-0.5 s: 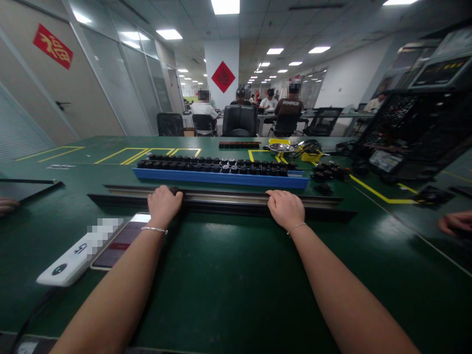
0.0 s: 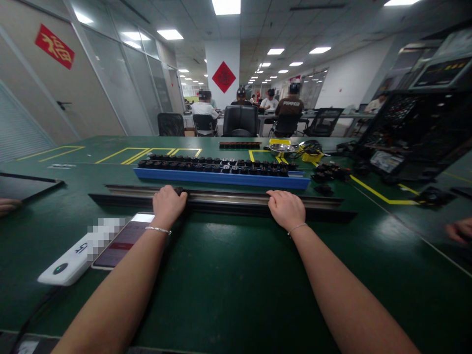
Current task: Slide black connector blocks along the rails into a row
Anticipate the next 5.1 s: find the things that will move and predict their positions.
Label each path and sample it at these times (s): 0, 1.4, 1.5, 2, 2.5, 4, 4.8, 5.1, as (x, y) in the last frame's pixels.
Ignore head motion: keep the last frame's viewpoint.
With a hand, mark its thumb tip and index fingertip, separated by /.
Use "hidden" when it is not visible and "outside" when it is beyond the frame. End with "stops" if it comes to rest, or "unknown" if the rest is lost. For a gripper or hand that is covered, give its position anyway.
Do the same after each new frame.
black connector block: (178, 191) (185, 192) (186, 192) (189, 192) (191, 193) (199, 193) (204, 193) (206, 194)
left hand: (183, 193)/(174, 192) (190, 193)/(181, 192) (190, 193)/(181, 193) (194, 194)/(185, 193) (196, 194)/(188, 195) (204, 195)/(197, 196) (208, 197)/(200, 198) (209, 197)/(202, 197)

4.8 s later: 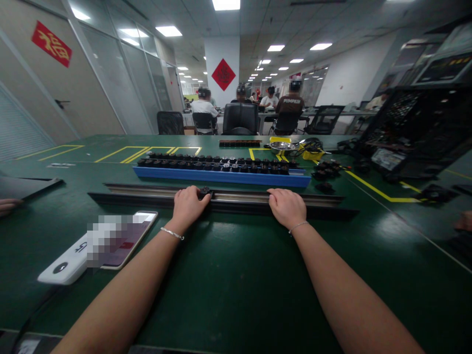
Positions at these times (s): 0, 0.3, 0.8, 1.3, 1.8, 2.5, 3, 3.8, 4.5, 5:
black connector block: (204, 192) (206, 193) (208, 193) (210, 194) (212, 194) (214, 193) stops
left hand: (208, 195)/(200, 196) (209, 196)/(202, 196) (210, 196)/(204, 196) (211, 197)/(206, 196) (212, 198)/(208, 197) (214, 199)/(210, 197) stops

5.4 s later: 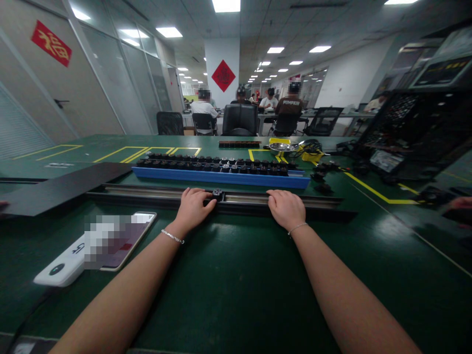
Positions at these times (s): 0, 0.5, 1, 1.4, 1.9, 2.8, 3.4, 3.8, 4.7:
black connector block: (217, 195) (218, 195) (218, 195) (219, 195) (221, 194) (228, 196) (231, 196) stops
left hand: (215, 200)/(212, 197) (215, 200)/(213, 197) (216, 200)/(214, 197) (216, 200)/(214, 197) (218, 202)/(216, 197) (224, 209)/(225, 197) (225, 213)/(228, 197) stops
right hand: (272, 196)/(267, 193) (271, 197)/(267, 194) (271, 196)/(267, 194) (271, 196)/(266, 194) (271, 196)/(267, 194) (261, 199)/(257, 194) (242, 210)/(236, 201) (243, 211)/(236, 201) (247, 210)/(239, 202)

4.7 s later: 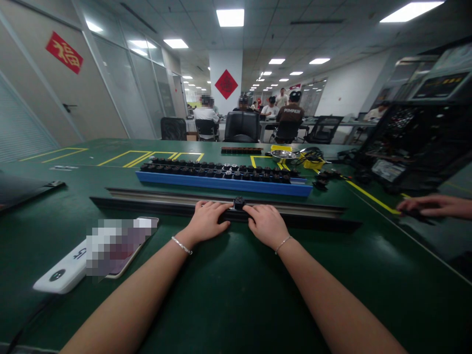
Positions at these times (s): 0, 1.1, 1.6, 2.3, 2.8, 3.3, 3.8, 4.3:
black connector block: (239, 203) (239, 203) (239, 203) (240, 202) (242, 203) (243, 205) (246, 207) (251, 210)
right hand: (251, 218)/(243, 210) (251, 218)/(243, 210) (251, 218)/(244, 210) (252, 218)/(244, 210) (254, 217)/(245, 210) (254, 218)/(247, 211) (256, 220)/(251, 215) (259, 223)/(257, 221)

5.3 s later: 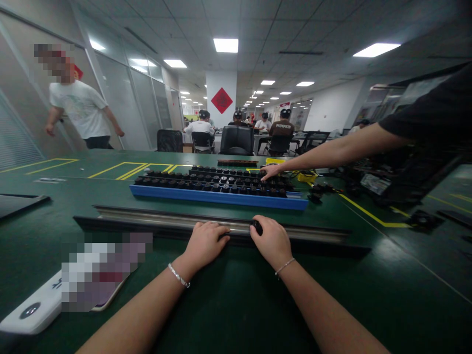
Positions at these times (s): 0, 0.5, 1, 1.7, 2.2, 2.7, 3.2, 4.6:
black connector block: (257, 226) (261, 227) (265, 226) (269, 226) (270, 225) (273, 225) (275, 224) (304, 220)
right hand: (254, 226)/(252, 221) (258, 226)/(256, 221) (263, 226)/(261, 222) (267, 226)/(265, 222) (269, 226)/(267, 223) (272, 226)/(269, 223) (275, 226)/(273, 222) (302, 225)/(301, 220)

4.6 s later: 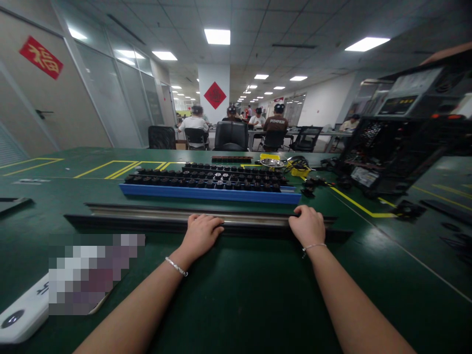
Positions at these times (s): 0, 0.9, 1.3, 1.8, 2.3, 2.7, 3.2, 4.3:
right hand: (296, 218)/(294, 213) (302, 217)/(301, 214) (303, 217)/(302, 216) (308, 217)/(307, 216) (310, 217)/(309, 216) (314, 218)/(313, 215) (319, 219)/(319, 215) (332, 219)/(331, 215)

